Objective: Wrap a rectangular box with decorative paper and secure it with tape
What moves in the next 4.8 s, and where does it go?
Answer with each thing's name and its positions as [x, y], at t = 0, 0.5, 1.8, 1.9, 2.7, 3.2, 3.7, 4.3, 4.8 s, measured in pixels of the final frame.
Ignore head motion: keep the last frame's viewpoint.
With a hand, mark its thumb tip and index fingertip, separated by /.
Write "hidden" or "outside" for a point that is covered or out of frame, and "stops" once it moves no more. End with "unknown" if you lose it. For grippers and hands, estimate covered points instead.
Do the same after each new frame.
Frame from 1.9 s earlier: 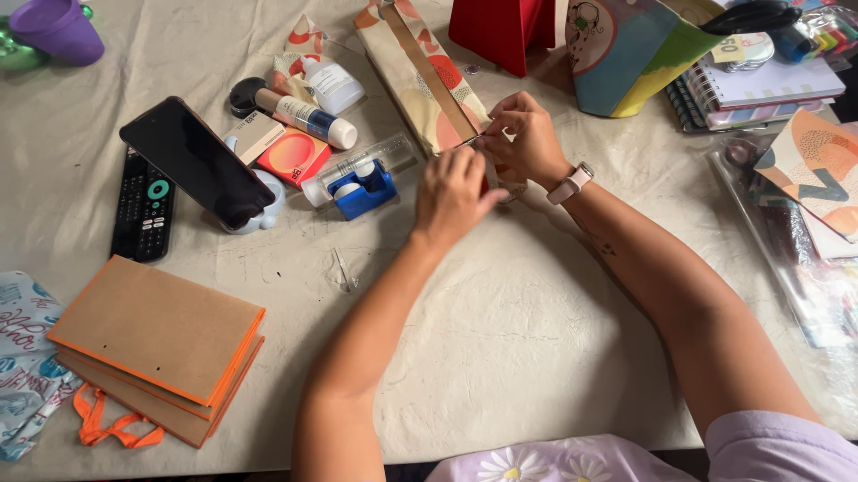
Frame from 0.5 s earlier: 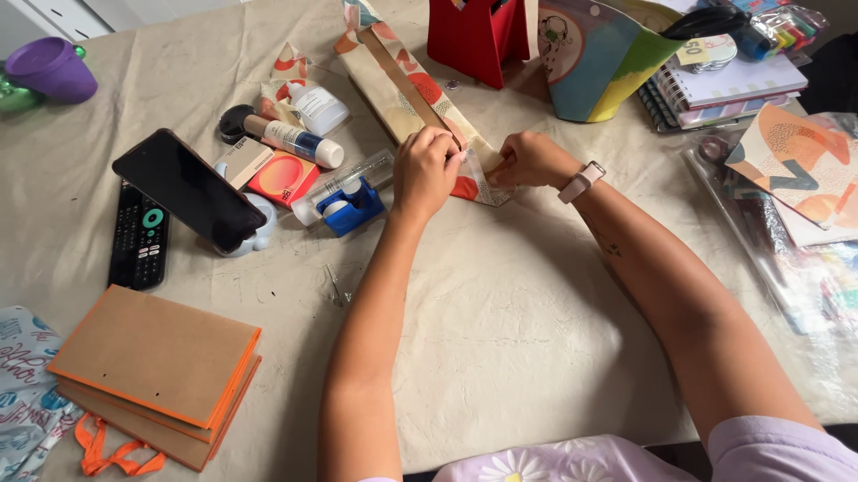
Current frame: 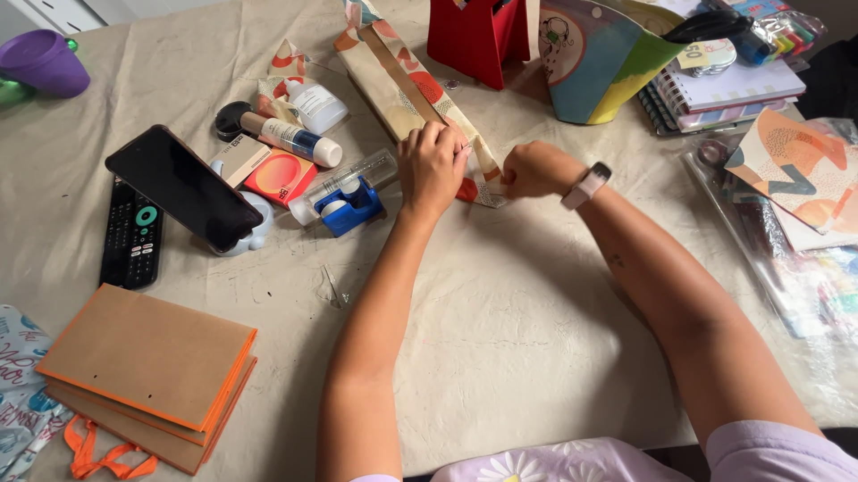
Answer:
left hand: [467, 153]/[453, 154] [469, 152]/[454, 153] [468, 159]/[453, 154] [467, 158]/[453, 155] [464, 178]/[453, 170] [457, 196]/[458, 173] [472, 184]/[464, 186] [467, 179]/[464, 166] [454, 185]/[453, 170]
right hand: [506, 191]/[507, 184] [488, 169]/[501, 158] [506, 193]/[504, 186] [498, 163]/[505, 158] [484, 155]/[483, 158] [479, 160]/[495, 158] [481, 166]/[496, 164] [492, 139]/[473, 147] [468, 152]/[468, 154]

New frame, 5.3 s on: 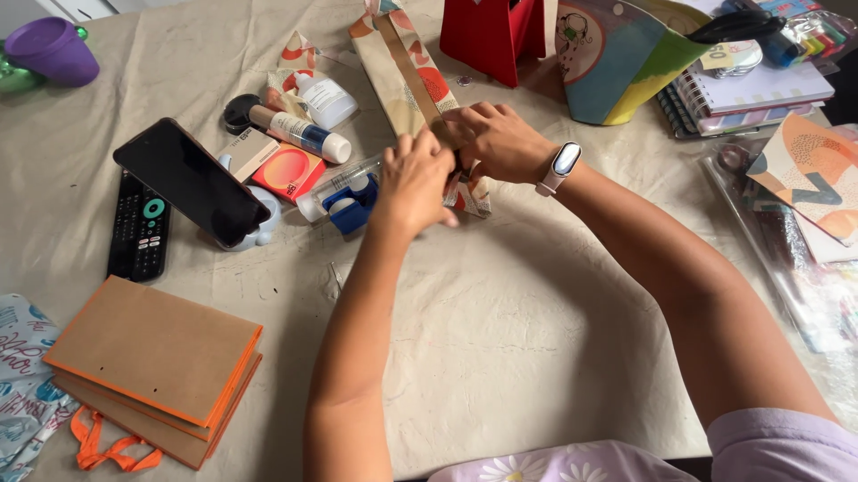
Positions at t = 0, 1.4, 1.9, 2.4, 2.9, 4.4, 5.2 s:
left hand: [453, 220]/[448, 172] [414, 193]/[425, 194] [464, 190]/[471, 186] [455, 191]/[462, 198] [447, 148]/[461, 130] [392, 182]/[421, 149] [434, 177]/[427, 173]
right hand: [472, 183]/[471, 160] [461, 181]/[454, 179] [481, 153]/[486, 129] [466, 175]/[482, 139] [472, 167]/[474, 131] [459, 204]/[457, 181] [433, 207]/[453, 178]

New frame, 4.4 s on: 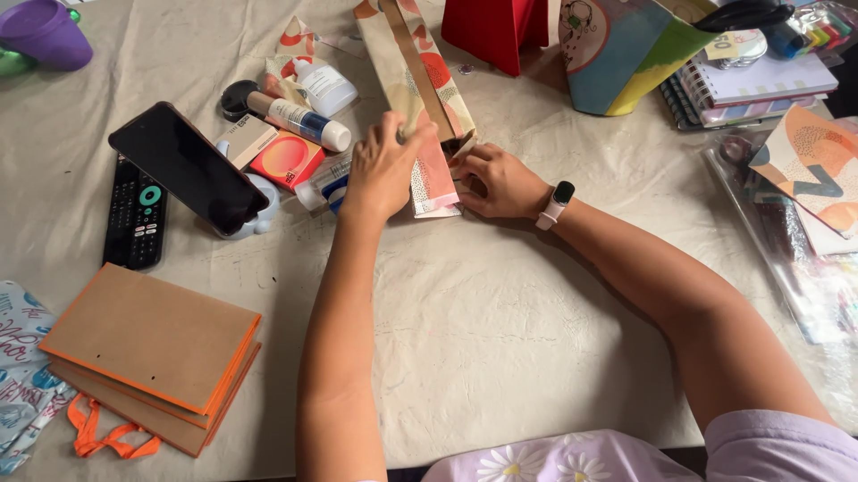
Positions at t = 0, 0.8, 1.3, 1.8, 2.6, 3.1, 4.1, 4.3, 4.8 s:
left hand: [392, 173]/[422, 141] [434, 169]/[427, 165] [425, 168]/[422, 163] [432, 165]/[428, 152] [462, 174]/[467, 173] [468, 190]/[461, 162] [468, 186]/[460, 145] [465, 184]/[460, 148] [470, 184]/[467, 151]
right hand: [459, 196]/[458, 174] [433, 200]/[454, 171] [442, 184]/[455, 178] [474, 160]/[472, 157] [483, 139]/[491, 133] [481, 157]/[453, 148] [471, 168]/[473, 163] [470, 162]/[477, 146] [475, 171]/[473, 142]

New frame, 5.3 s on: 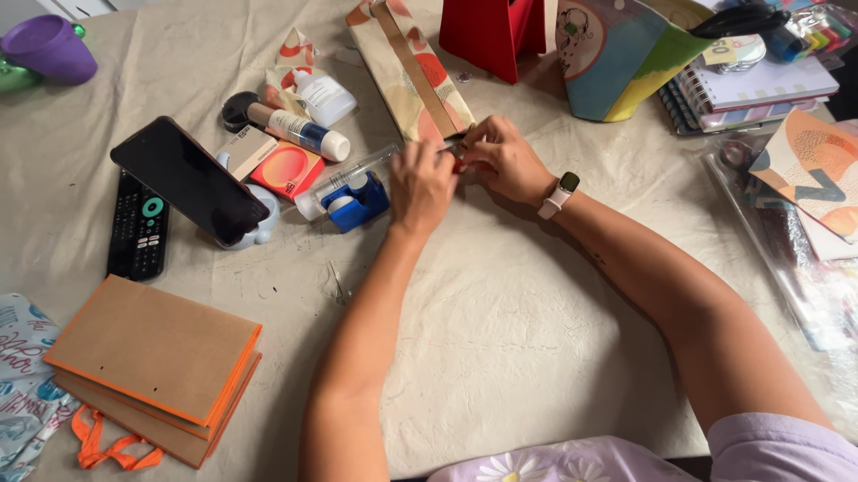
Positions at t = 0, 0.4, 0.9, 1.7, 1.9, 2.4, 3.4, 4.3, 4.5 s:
left hand: [453, 177]/[450, 157] [447, 181]/[437, 160] [454, 150]/[452, 152] [452, 159]/[448, 157] [455, 162]/[455, 156] [459, 154]/[459, 155] [430, 163]/[422, 157] [447, 155]/[433, 155] [447, 153]/[434, 154]
right hand: [468, 166]/[465, 159] [467, 153]/[468, 147] [471, 148]/[477, 147] [474, 148]/[475, 151] [473, 151]/[472, 153] [472, 154]/[472, 159] [471, 156]/[476, 155] [472, 148]/[476, 147] [469, 158]/[470, 147]

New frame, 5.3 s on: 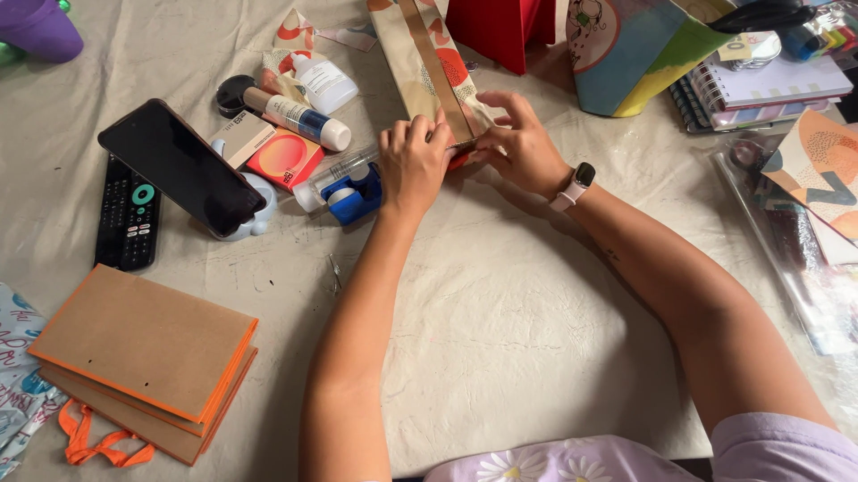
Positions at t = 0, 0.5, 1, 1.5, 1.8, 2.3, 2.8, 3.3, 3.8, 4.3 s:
box in patterned wrapping paper: [426, 70] [430, 68] [430, 70] [426, 66] [433, 66] [431, 67] [429, 66] [427, 66] [434, 71] [425, 52]
blue tape dispenser: [351, 194] [351, 194] [351, 194] [351, 194] [351, 194] [351, 194] [351, 194] [351, 194] [352, 200] [409, 137]
left hand: [451, 151]/[440, 136] [463, 145]/[442, 143] [469, 145]/[444, 128] [461, 146]/[449, 140] [456, 135]/[456, 140] [471, 146]/[458, 139] [469, 144]/[456, 147] [465, 143]/[457, 145] [426, 178]/[397, 163] [465, 137]/[459, 137]
right hand: [470, 156]/[479, 144] [478, 139]/[483, 137] [477, 133]/[483, 128] [475, 136]/[477, 128] [481, 134]/[480, 128] [480, 135]/[482, 131] [477, 140]/[477, 132] [476, 133]/[479, 124] [366, 177]/[358, 173] [430, 168]/[419, 121]

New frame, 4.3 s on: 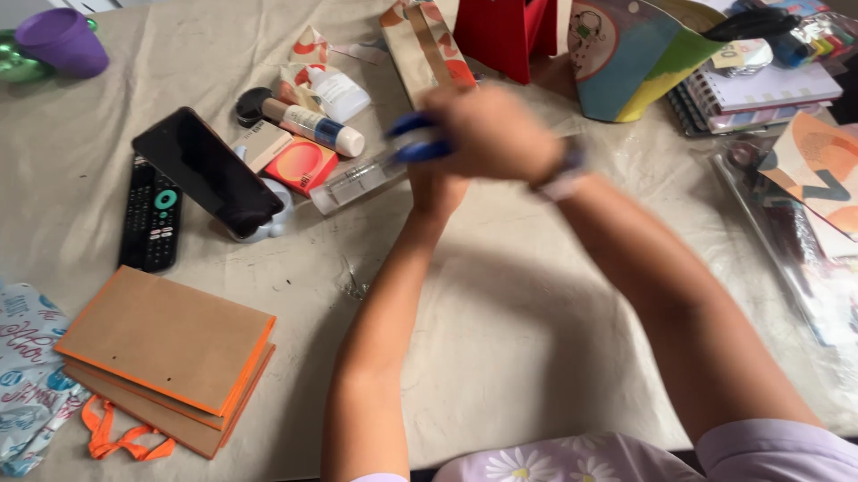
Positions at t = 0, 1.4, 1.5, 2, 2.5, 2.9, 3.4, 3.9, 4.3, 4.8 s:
box in patterned wrapping paper: [432, 62] [436, 74] [437, 76] [437, 74] [436, 75] [437, 74] [437, 74] [433, 76] stops
blue tape dispenser: [421, 137] [491, 185] [492, 186] [495, 184] [494, 185] [495, 183] [491, 185] [491, 185] [482, 185] [412, 217]
left hand: [470, 141]/[465, 141] [473, 138]/[469, 120] [473, 138]/[469, 120] [475, 138]/[470, 120] [475, 139]/[468, 121] [476, 139]/[470, 122] [476, 139]/[469, 123] [468, 133]/[459, 122] [478, 213]/[473, 164] [415, 223]/[399, 190]
right hand: [438, 169]/[428, 125] [496, 172]/[498, 169] [498, 170]/[498, 168] [508, 167]/[508, 169] [519, 164]/[518, 166] [528, 172]/[528, 174] [531, 161]/[524, 147] [488, 140]/[494, 75] [506, 138]/[520, 78] [504, 142]/[515, 89]

